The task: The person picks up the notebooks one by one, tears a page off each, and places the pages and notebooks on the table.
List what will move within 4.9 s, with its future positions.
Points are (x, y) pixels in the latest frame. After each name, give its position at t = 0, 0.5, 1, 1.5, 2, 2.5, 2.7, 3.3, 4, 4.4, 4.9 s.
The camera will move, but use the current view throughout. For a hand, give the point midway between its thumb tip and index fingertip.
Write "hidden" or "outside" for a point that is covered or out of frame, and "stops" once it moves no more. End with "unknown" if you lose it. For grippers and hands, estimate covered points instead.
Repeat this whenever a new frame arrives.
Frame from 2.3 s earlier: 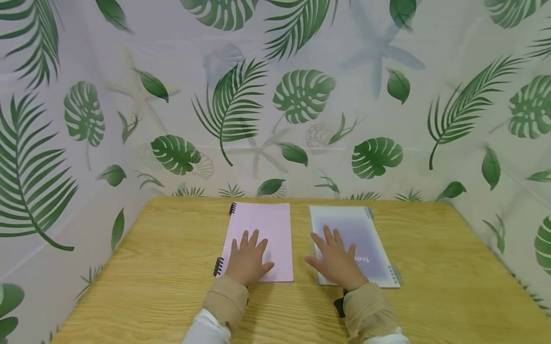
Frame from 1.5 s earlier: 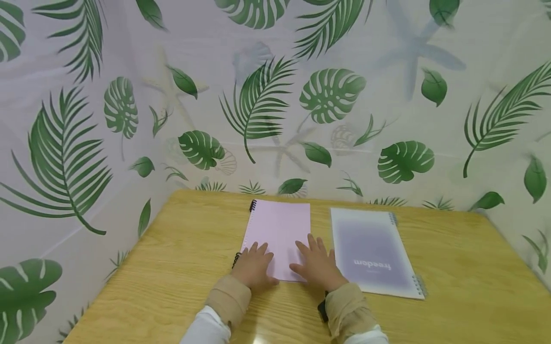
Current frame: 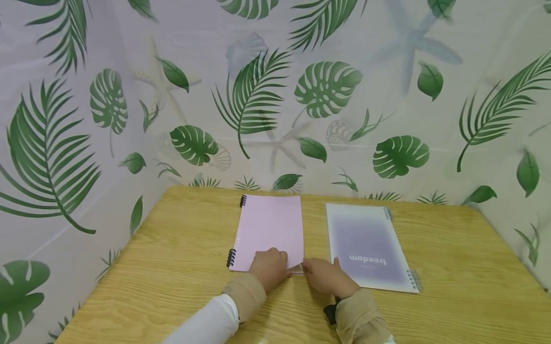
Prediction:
pink spiral notebook: (269, 232) (269, 233) (265, 234) (253, 229) (251, 232) stops
left hand: (293, 261) (286, 251) (248, 220) (213, 238) unknown
right hand: (309, 263) (305, 262) (295, 259) (298, 259) (300, 260) (302, 263) (303, 265) (305, 233) (310, 224) (309, 222) (302, 224)

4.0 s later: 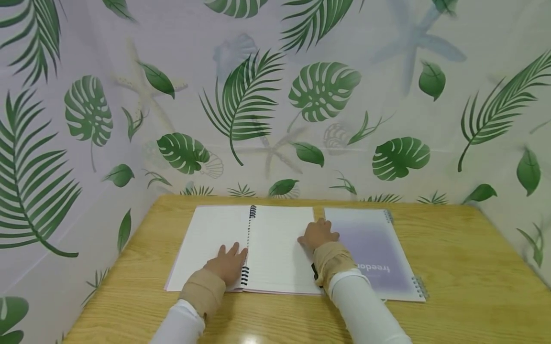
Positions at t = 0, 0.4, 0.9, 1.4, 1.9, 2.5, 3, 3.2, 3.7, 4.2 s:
right hand: (309, 229) (307, 228) (300, 230) (301, 227) (300, 218) (303, 206) (285, 222) (282, 237) (290, 224) (303, 211)

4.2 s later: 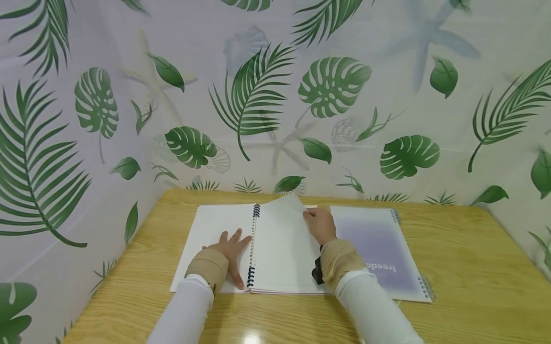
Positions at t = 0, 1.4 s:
white lined page with punched holes: (285, 244) (284, 255)
left hand: (259, 253) (263, 241)
right hand: (309, 208) (286, 233)

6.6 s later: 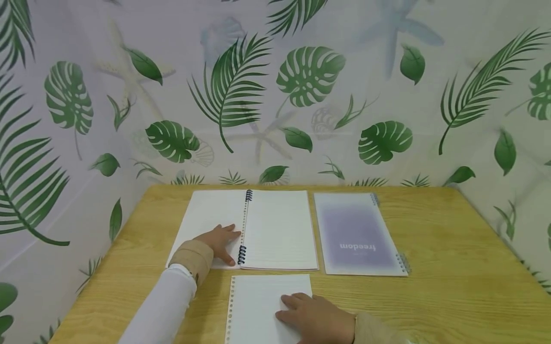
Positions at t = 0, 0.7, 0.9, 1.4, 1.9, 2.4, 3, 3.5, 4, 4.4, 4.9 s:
pink spiral notebook: (245, 227) (245, 227) (245, 227) (245, 225) (244, 225) (252, 224) (273, 224) stops
white lined page with punched holes: (269, 315) (269, 308) (280, 312) stops
right hand: (289, 318) (289, 304) (299, 272) (305, 258) (304, 259) (306, 258) (311, 256) (331, 258) (362, 261) (367, 262) (368, 264)

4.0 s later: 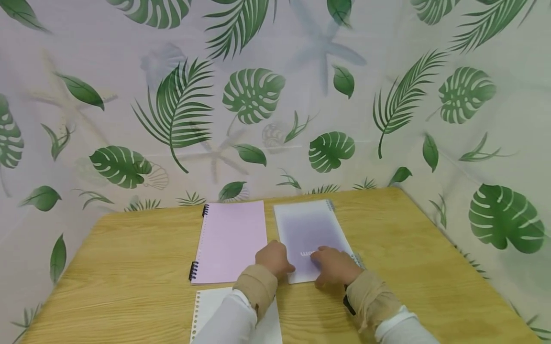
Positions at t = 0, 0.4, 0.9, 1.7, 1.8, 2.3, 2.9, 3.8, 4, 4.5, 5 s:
purple and white freedom notebook: (314, 239) (314, 239) (314, 239) (314, 237) (314, 237) (315, 234) (327, 232) (339, 231) stops
left hand: (295, 259) (301, 265) (299, 270) (301, 266) (302, 264) (296, 267) (299, 269) (299, 260) (295, 249) stops
right hand: (320, 264) (325, 264) (326, 266) (312, 267) (312, 266) (309, 263) (358, 225) (379, 236) (354, 231) (351, 238) (357, 243)

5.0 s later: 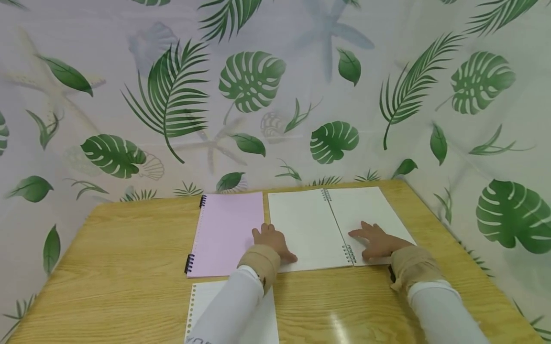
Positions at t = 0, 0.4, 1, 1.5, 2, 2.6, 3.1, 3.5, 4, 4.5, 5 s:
left hand: (296, 244) (293, 235) (295, 239) (295, 239) (296, 245) (287, 221) (288, 227) (288, 222) (290, 215) (301, 215) (302, 214)
right hand: (358, 238) (350, 230) (350, 230) (350, 230) (353, 234) (352, 234) (352, 234) (350, 232) (343, 226) (341, 224) (337, 221)

